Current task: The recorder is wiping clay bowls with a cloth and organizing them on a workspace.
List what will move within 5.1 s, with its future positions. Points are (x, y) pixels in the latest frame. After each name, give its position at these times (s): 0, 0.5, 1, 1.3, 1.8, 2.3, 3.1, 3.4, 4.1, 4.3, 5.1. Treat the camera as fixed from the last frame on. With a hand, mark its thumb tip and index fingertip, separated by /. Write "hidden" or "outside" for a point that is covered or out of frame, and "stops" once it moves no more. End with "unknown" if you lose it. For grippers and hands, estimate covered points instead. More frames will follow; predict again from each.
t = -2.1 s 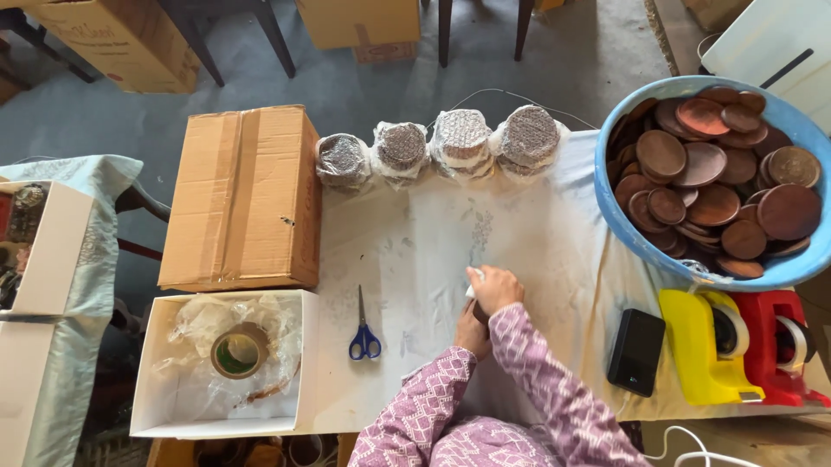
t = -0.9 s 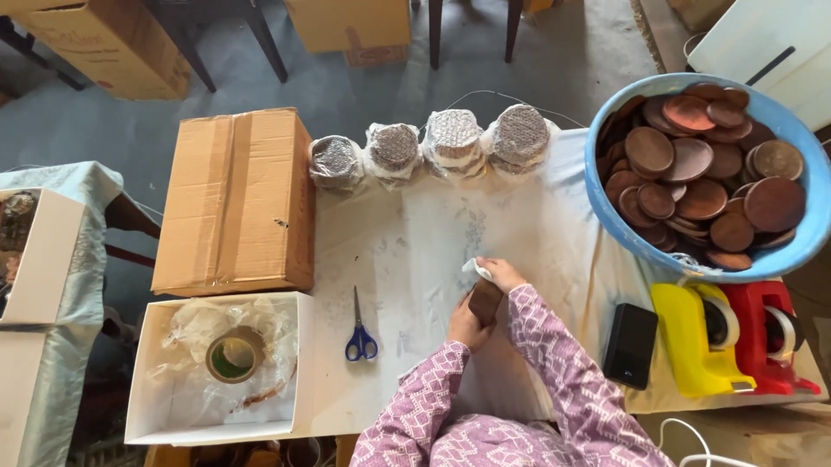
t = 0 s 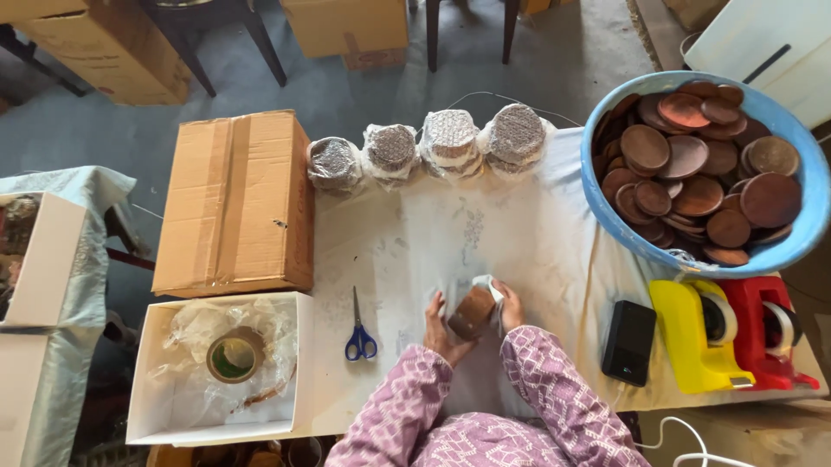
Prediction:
brown clay bowl: (471, 313) (496, 302) (467, 303) (468, 295) (473, 282) (466, 297) (464, 294) (463, 293) hidden hidden hidden
white wiping cloth: (488, 287) (507, 277) (477, 290) (478, 288) (482, 280) (464, 270) (471, 276) (463, 267) (467, 281) (466, 270) (458, 270)
left hand: (482, 339)/(447, 294) (497, 317)/(487, 276) (476, 309)/(464, 293) (472, 313)/(458, 300) (476, 306)/(473, 297) (475, 313)/(471, 310) (470, 310)/(469, 301) (475, 311)/(470, 308) (465, 310)/(465, 300) (469, 314)/(468, 304) (472, 317)/(470, 312)
right hand: (497, 281)/(484, 281) (516, 270)/(500, 272) (481, 284)/(482, 273) (486, 282)/(484, 278) (491, 276)/(493, 268) (467, 265)/(468, 253) (457, 292)/(458, 265) (461, 261)/(465, 251) (465, 302)/(454, 278) (454, 292)/(451, 264) (448, 293)/(443, 268)

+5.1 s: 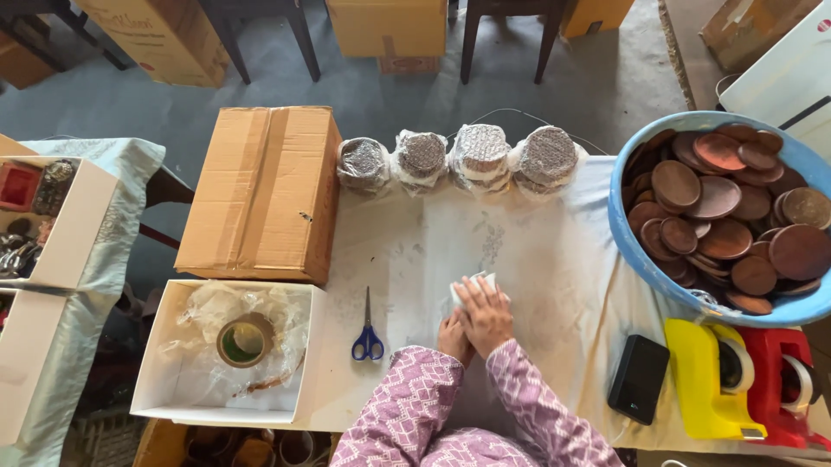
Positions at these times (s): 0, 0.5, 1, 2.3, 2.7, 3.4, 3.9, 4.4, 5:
brown clay bowl: hidden (478, 307) (469, 287) (462, 288) (465, 286) (462, 287) (448, 282) stops
white wiping cloth: (470, 288) (487, 278) (521, 325) (483, 295) (441, 287) (489, 330) (499, 345) (452, 336) (443, 344)
left hand: (477, 336)/(475, 331) (477, 329)/(476, 319) (474, 328)/(476, 295) (465, 315)/(426, 272) (459, 310)/(438, 274) (466, 313)/(435, 273) (457, 305)/(416, 278) (426, 328)/(433, 318) (425, 339)/(429, 334)
right hand: (457, 310)/(455, 285) (496, 273)/(491, 272) (543, 304)/(527, 304) (485, 294)/(489, 277) (447, 301)/(440, 284) (493, 329)/(490, 315) (500, 343)/(498, 330) (475, 323)/(466, 316) (463, 346)/(459, 333)

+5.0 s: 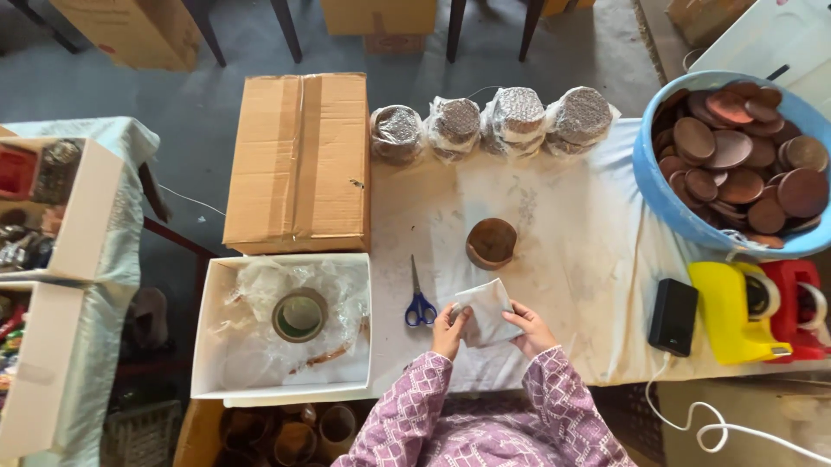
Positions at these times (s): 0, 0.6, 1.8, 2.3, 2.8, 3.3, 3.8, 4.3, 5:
white wiping cloth: (486, 313) (506, 308) (610, 325) (575, 310) (538, 332) (494, 313) stops
dark brown clay lid: (684, 189) (684, 189) (684, 189) (684, 189) (684, 189) (684, 189) (684, 189) (674, 183) (660, 174)
left hand: (468, 310)/(470, 305) (497, 312)/(493, 299) (597, 301)/(594, 271) (588, 307)/(589, 301) (550, 326)/(553, 319) (505, 307)/(503, 304) stops
right hand: (507, 312)/(499, 301) (527, 309)/(528, 297) (640, 308)/(632, 305) (722, 187)/(723, 178) (676, 198)/(673, 193) (663, 207)/(676, 187) (655, 216)/(695, 179) (661, 214)/(674, 195) (641, 189)/(670, 164)

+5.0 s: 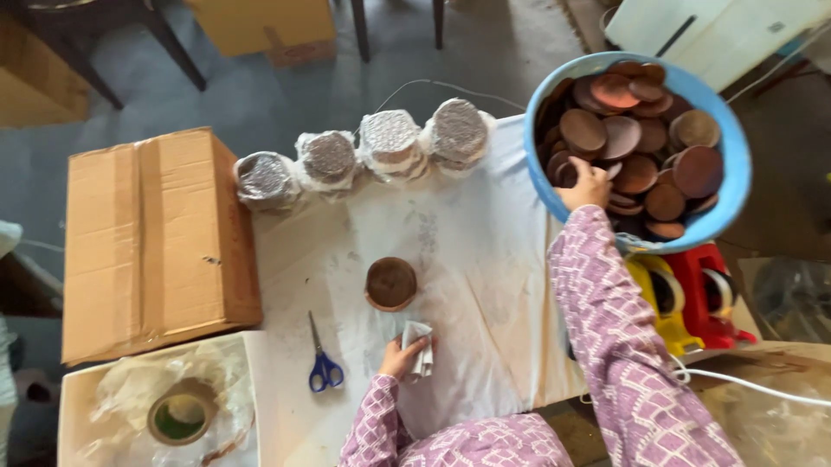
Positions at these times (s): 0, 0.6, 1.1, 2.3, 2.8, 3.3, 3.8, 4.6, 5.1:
dark brown clay lid: (562, 171) (505, 236) (386, 292) (390, 290) (393, 299) (432, 262) (482, 302) stops
right hand: (549, 188)/(572, 157) (476, 250)/(515, 215) (390, 321)/(380, 269) (383, 280)/(368, 277) (393, 291)/(368, 287) (436, 290)/(439, 233) (479, 313)/(491, 263) (620, 202)/(628, 195) (692, 169)/(691, 164)

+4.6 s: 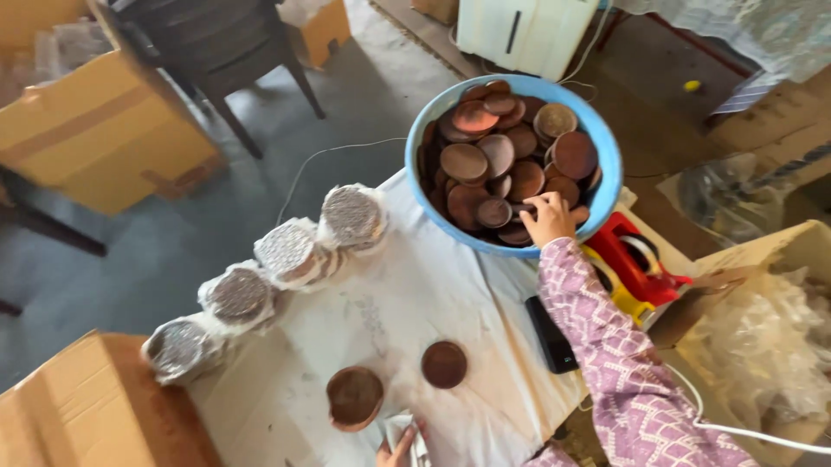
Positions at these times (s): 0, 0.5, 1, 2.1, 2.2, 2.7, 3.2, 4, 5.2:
white wiping cloth: (408, 440) (418, 435) (429, 431) (372, 351) stops
stacked pair of brown clay lids: hidden hidden hidden hidden hidden (487, 287) (461, 323) (556, 214) (528, 220)
right hand: (523, 210)/(527, 201) (568, 159)/(566, 154) (531, 245)/(531, 233) (547, 235)/(544, 215) (536, 236)/(533, 216) (528, 313)/(509, 299) (476, 343)/(467, 300) (540, 233)/(560, 203) (551, 175)/(549, 163)

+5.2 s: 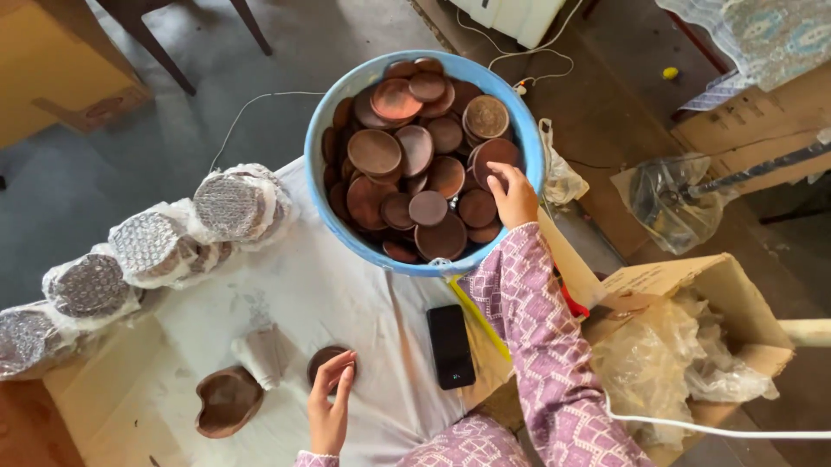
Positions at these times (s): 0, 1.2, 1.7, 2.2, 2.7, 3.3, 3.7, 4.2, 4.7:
reddish brown clay lid: hidden (444, 142) (435, 150) (386, 232) (341, 367) stops
left hand: (350, 370)/(349, 354) (354, 360)/(358, 349) (363, 370)/(367, 360) (295, 411)/(297, 398) (372, 384)/(334, 340) (360, 377)/(329, 343) (364, 379)/(330, 343) stops
right hand: (490, 178)/(490, 164) (421, 203)/(423, 175) (438, 161)/(452, 132) (403, 245)/(408, 222) (354, 343)/(351, 329) (496, 167)/(506, 147) (445, 197)/(444, 182) (418, 216)/(413, 189) (439, 165)/(444, 148)

